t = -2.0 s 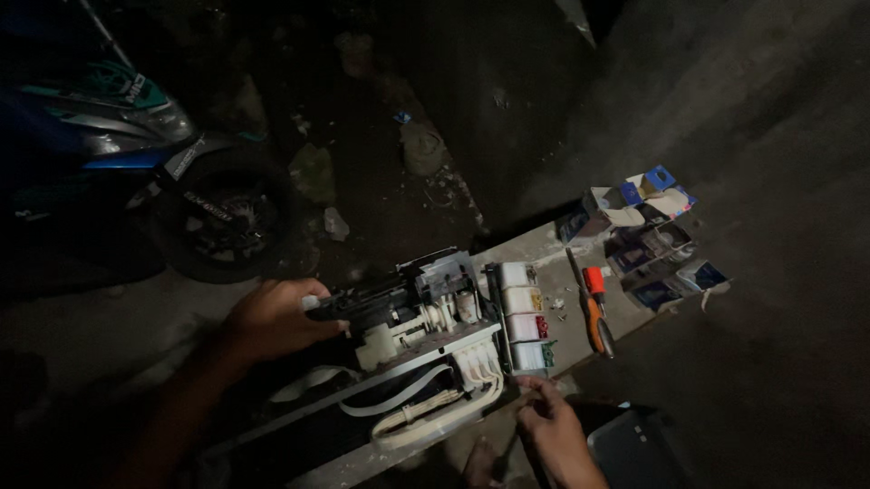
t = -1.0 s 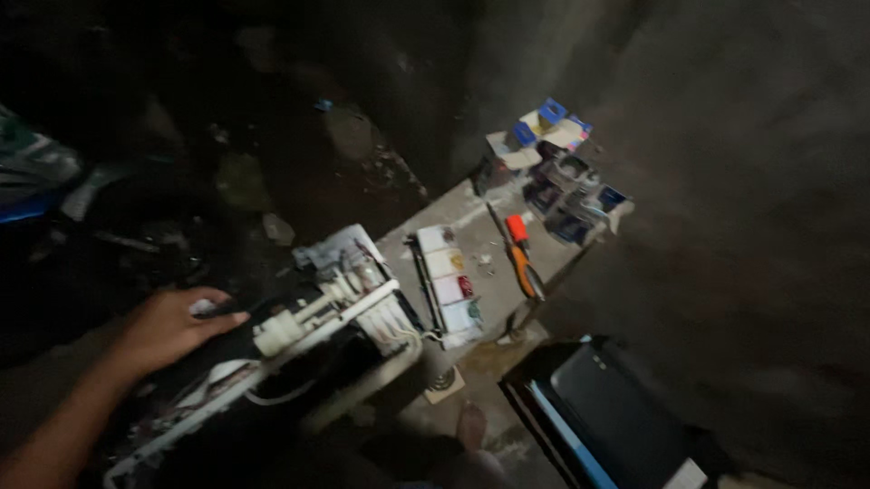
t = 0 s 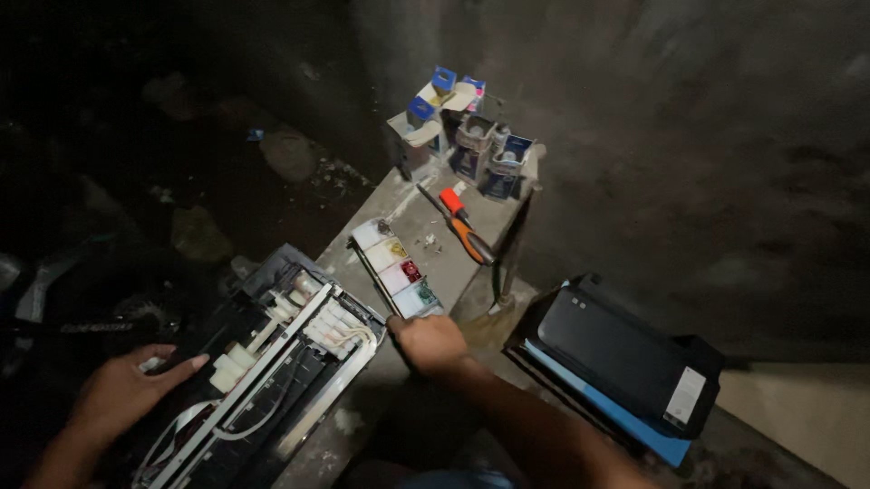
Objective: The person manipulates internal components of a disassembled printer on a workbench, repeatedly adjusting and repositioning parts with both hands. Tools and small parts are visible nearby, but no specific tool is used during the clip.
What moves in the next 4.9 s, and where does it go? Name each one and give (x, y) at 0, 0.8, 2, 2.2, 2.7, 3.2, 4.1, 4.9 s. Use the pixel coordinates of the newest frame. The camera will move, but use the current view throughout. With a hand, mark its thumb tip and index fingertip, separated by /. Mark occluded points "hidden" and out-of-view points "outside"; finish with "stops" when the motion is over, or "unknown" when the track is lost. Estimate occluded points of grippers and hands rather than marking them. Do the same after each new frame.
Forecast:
small dark cleaning brush: hidden hidden (448, 379) (424, 347) (268, 311) (280, 312) (282, 308) (290, 307)
left hand: (203, 362)/(165, 358) (202, 357)/(167, 357) (202, 360)/(172, 356) (196, 381)/(164, 372) (209, 386)/(176, 378) (224, 372)/(192, 363) (236, 359)/(198, 348) (232, 361)/(201, 354)
right hand: (406, 339)/(403, 331) (394, 335)/(392, 327) (403, 329)/(398, 318) (417, 306)/(400, 289) (277, 309)/(282, 295) (286, 310)/(288, 302) (286, 321)/(295, 318) (295, 316)/(303, 312)

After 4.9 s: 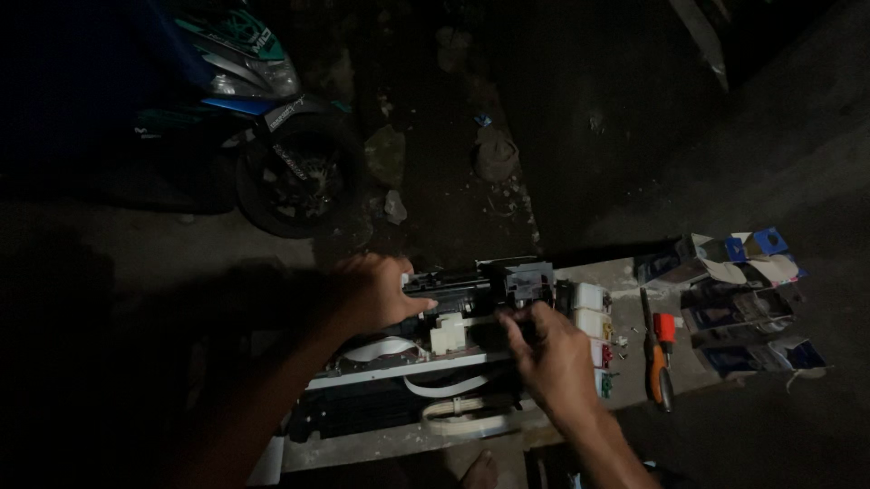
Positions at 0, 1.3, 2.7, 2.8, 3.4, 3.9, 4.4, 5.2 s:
small dark cleaning brush: (508, 316) (490, 346) (505, 336) (499, 343) (490, 347) (509, 342) (504, 336) (513, 325)
right hand: (508, 328)/(513, 329) (508, 353)/(507, 349) (503, 342)/(501, 333) (506, 344)/(504, 335) (506, 350)/(497, 340) (516, 352)/(512, 341) (507, 342)/(506, 333) (499, 334)/(497, 325)

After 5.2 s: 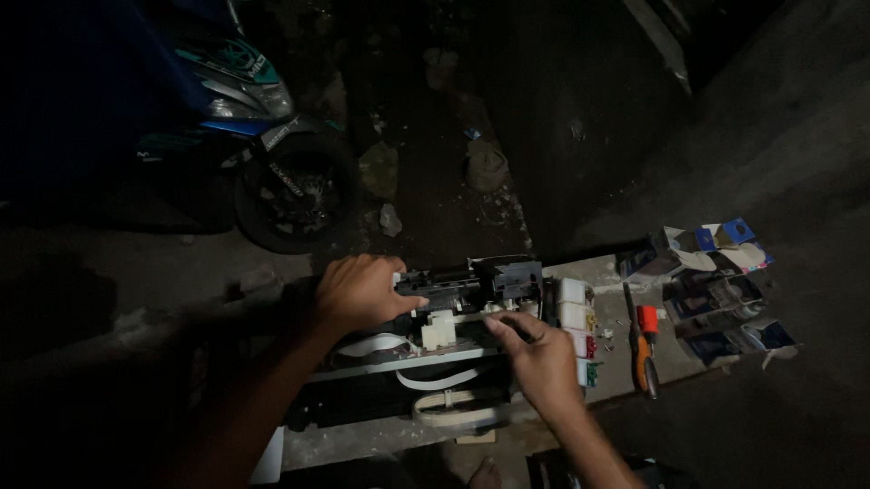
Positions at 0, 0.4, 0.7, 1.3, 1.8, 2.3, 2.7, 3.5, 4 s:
small dark cleaning brush: (500, 322) (502, 314) (481, 328) (498, 335) (475, 346) (504, 328) (482, 323) (514, 381) (502, 348)
right hand: (487, 330)/(485, 323) (499, 323)/(495, 315) (482, 334)/(480, 323) (501, 346)/(498, 335) (483, 346)/(477, 340) (508, 333)/(504, 326) (492, 331)/(487, 319) (520, 381)/(516, 368) (504, 359)/(498, 345)

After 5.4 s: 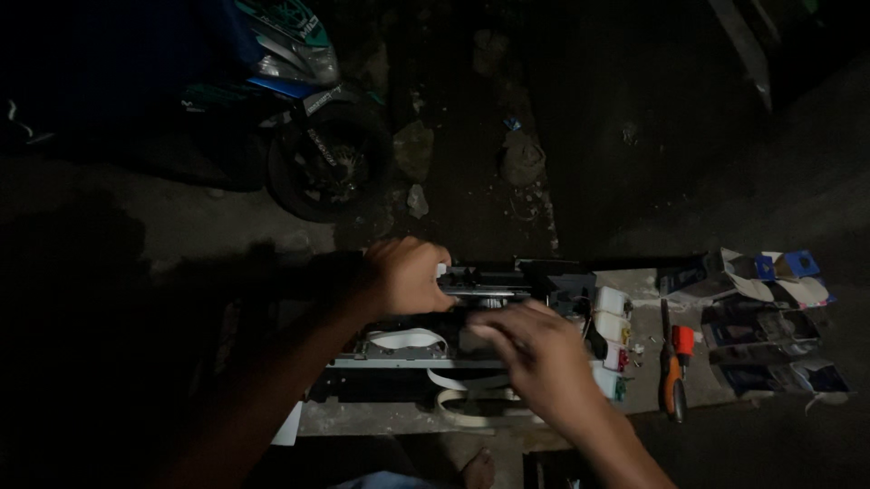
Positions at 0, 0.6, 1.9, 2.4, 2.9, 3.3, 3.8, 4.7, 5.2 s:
small dark cleaning brush: (472, 330) (429, 332) (443, 325) (423, 337) (419, 335) (422, 340) (420, 333) (432, 333) (434, 337)
left hand: (453, 308)/(442, 264) (450, 313)/(444, 269) (460, 313)/(437, 285) (455, 318)/(435, 281) (456, 317)/(440, 274) (456, 317)/(440, 277) stops
right hand: (487, 339)/(477, 323) (439, 350)/(432, 326) (459, 347)/(454, 335) (455, 365)/(428, 334) (457, 375)/(422, 328) (458, 373)/(428, 341) (451, 377)/(429, 335) (451, 366)/(457, 368) (449, 367)/(453, 365)

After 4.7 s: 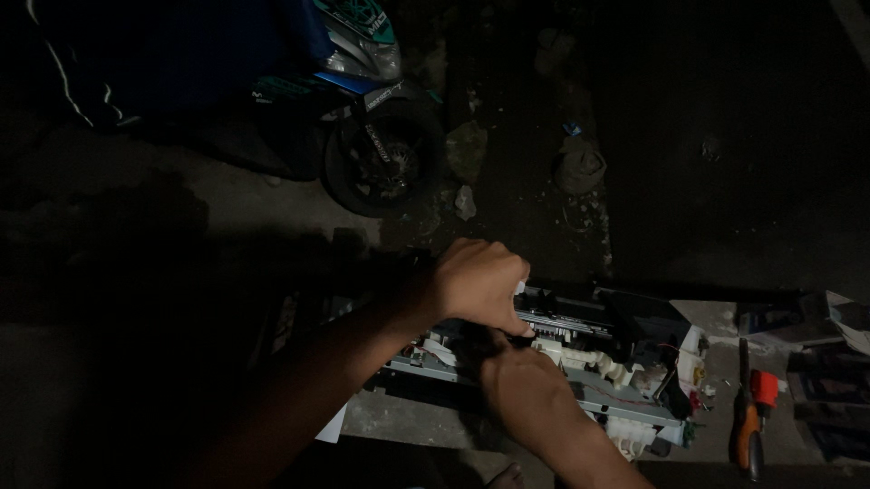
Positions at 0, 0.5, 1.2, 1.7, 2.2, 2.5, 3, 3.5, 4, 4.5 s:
small dark cleaning brush: (487, 346) (488, 351) (481, 354) (478, 352) (476, 355) (476, 357) (478, 356) (540, 371) (553, 399) (502, 381)
left hand: (518, 333)/(499, 294) (521, 336)/(501, 296) (519, 334)/(498, 300) (519, 335)/(498, 298) (519, 332)/(502, 294) (520, 335)/(499, 295) (518, 336)/(505, 291) (499, 324)/(513, 285) (494, 325)/(511, 278) (494, 320)/(517, 278)
right hand: (504, 384)/(511, 386) (502, 384)/(506, 382) (509, 390)/(467, 344) (512, 394)/(468, 344) (513, 399)/(471, 347) (508, 397)/(469, 349) (510, 395)/(471, 350) (556, 406)/(540, 332) (553, 418)/(553, 394) (519, 404)/(503, 366)

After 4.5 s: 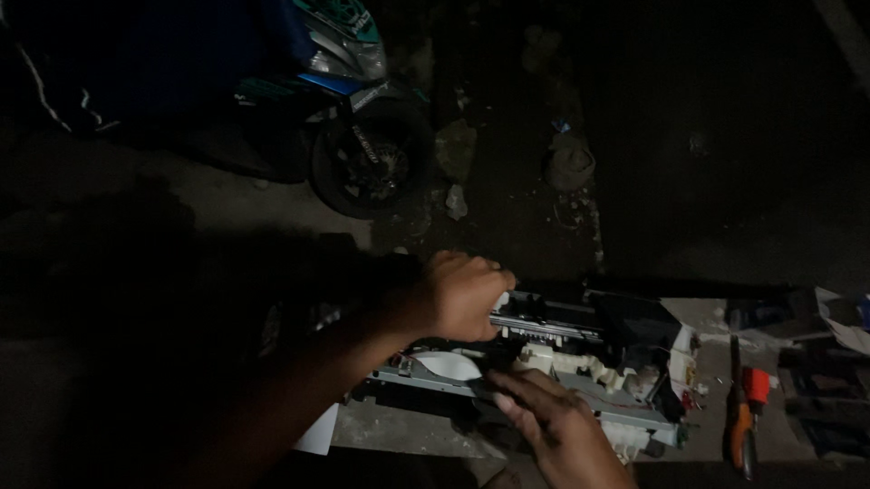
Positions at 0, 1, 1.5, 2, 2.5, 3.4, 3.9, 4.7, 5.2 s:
small dark cleaning brush: (492, 387) (494, 370) (504, 372) (504, 371) (482, 374) (485, 361) (494, 366) (497, 365) (475, 364)
left hand: (484, 326)/(506, 283) (483, 351)/(508, 286) (459, 357)/(513, 288) (453, 360)/(521, 292) (463, 347)/(528, 293) (459, 356)/(531, 288) (450, 353)/(525, 286) (451, 364)/(530, 294) (446, 355)/(522, 296)
right hand: (510, 410)/(494, 372) (513, 405)/(498, 364) (532, 406)/(510, 369) (523, 406)/(505, 374) (501, 397)/(489, 371) (494, 385)/(481, 356) (504, 400)/(486, 350) (498, 383)/(491, 362) (481, 381)/(473, 362)

